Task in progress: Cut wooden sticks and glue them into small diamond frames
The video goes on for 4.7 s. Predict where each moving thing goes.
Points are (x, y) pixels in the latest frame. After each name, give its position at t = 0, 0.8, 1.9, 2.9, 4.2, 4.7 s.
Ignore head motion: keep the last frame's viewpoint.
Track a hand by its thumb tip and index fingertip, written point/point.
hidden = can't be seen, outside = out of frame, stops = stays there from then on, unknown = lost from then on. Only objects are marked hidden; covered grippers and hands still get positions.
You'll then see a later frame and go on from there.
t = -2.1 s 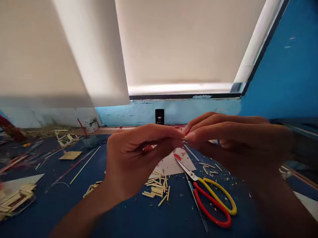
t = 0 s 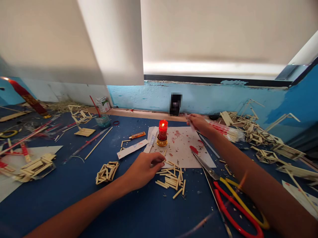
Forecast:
translucent glue stick: hidden (172, 116) (172, 118) (172, 119) (191, 171) (188, 174)
left hand: (166, 164)/(167, 164) (165, 165)/(166, 166) (165, 166)/(167, 167) (165, 166)/(167, 166) (181, 181)/(174, 177) (182, 183)/(174, 177)

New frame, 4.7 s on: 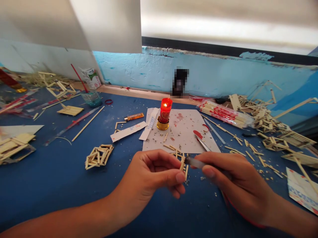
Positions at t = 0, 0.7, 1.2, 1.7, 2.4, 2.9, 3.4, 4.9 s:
translucent glue stick: (197, 163) (195, 161) (197, 161) (196, 162) (187, 99) (185, 100) (183, 99) hidden
short wooden stick: (182, 163) (182, 164) (181, 164) (181, 163) (162, 109) (161, 108) (161, 107) hidden
left hand: (193, 177)/(181, 168) (193, 182)/(182, 169) (191, 181)/(179, 167) (191, 184)/(179, 168) (166, 111)/(162, 110) stops
right hand: (199, 171)/(195, 175) (199, 167)/(191, 162) (204, 166)/(196, 159) (204, 164)/(197, 158) (191, 103)/(185, 99) (185, 101)/(180, 100) (185, 102)/(179, 98) unknown

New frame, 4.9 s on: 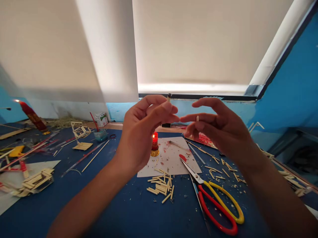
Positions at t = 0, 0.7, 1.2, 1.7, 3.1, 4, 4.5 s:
short wooden stick: (168, 100) (194, 132) (192, 129) (192, 130) (194, 130) (193, 135) (195, 137)
short wooden stick: (198, 120) (207, 125) (201, 126) (203, 128) (200, 131) (200, 133) (200, 139)
left hand: (172, 106)/(171, 110) (198, 136)/(192, 139) (193, 133)/(192, 135) (198, 135)/(193, 138) (199, 135)/(195, 132) (202, 146)/(195, 127) (200, 144)/(208, 130)
right hand: (194, 123)/(191, 109) (211, 128)/(215, 119) (204, 129)/(211, 126) (204, 130)/(208, 127) (202, 134)/(208, 128) (202, 135)/(206, 135) (203, 147)/(209, 139)

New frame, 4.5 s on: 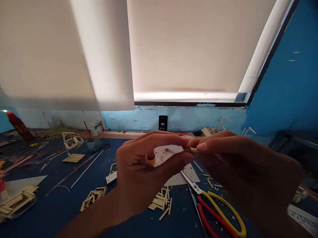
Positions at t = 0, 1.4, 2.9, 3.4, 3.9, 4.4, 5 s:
short wooden stick: (187, 149) (185, 155) (177, 165) (179, 167) (178, 164) hidden hidden
short wooden stick: (194, 150) (188, 155) (182, 149) (187, 151) (195, 151) (198, 156) (194, 157)
left hand: (194, 155)/(198, 142) (185, 159)/(190, 159) (186, 153)/(186, 157) (192, 154)/(188, 156) (189, 156)/(189, 153) (184, 157)/(190, 151) (190, 161)/(206, 156)
right hand: (197, 158)/(200, 151) (193, 160)/(192, 163) (185, 155)/(186, 161) (189, 155)/(191, 158) (188, 161)/(189, 152) (200, 174)/(194, 148) (194, 165)/(196, 170)

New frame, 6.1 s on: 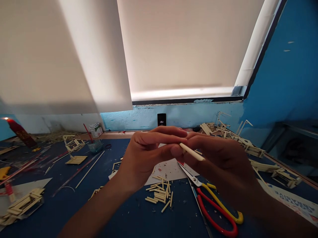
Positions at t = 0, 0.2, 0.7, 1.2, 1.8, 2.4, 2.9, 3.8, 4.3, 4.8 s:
short wooden stick: (182, 151) (184, 153) (183, 152) (183, 151) (184, 151) (181, 153) (185, 147) (190, 150) (188, 150) (184, 153)
left hand: (186, 148)/(189, 142) (187, 152)/(185, 143) (186, 152)/(182, 142) (185, 152)/(180, 142) (184, 155)/(187, 143) (184, 156)/(181, 147) (161, 129)/(166, 134) (159, 135)/(151, 137) (166, 144)/(171, 130) (181, 156)/(190, 153)
right hand: (178, 157)/(178, 165) (180, 161)/(178, 166) (178, 159)/(176, 167) (181, 157)/(180, 170) (183, 159)/(175, 161) (178, 158)/(173, 162) (181, 153)/(178, 163) (189, 156)/(191, 157) (184, 155)/(190, 159) (182, 160)/(189, 165)

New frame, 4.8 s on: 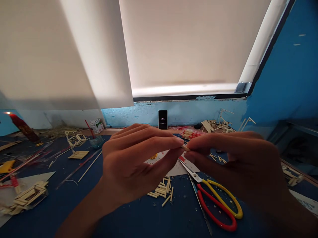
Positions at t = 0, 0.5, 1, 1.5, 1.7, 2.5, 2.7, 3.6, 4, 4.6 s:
short wooden stick: (186, 148) (183, 147) (180, 150) (177, 141) (169, 155) hidden hidden hidden (178, 174) (174, 148)
left hand: (183, 151)/(194, 148) (177, 148)/(187, 150) (175, 150)/(179, 149) (174, 145)/(177, 143) (166, 139)/(174, 144) (157, 177)/(160, 177) (163, 180)/(165, 182) (173, 182)/(169, 186) (186, 176)/(183, 178) (176, 148)/(177, 150)
right hand: (185, 155)/(191, 161) (184, 155)/(184, 155) (185, 153)/(185, 155) (184, 148)/(182, 150) (182, 149)/(179, 149) (172, 164)/(176, 162) (176, 165)/(177, 163) (205, 186)/(208, 184) (179, 167)/(180, 170) (207, 190)/(218, 195)

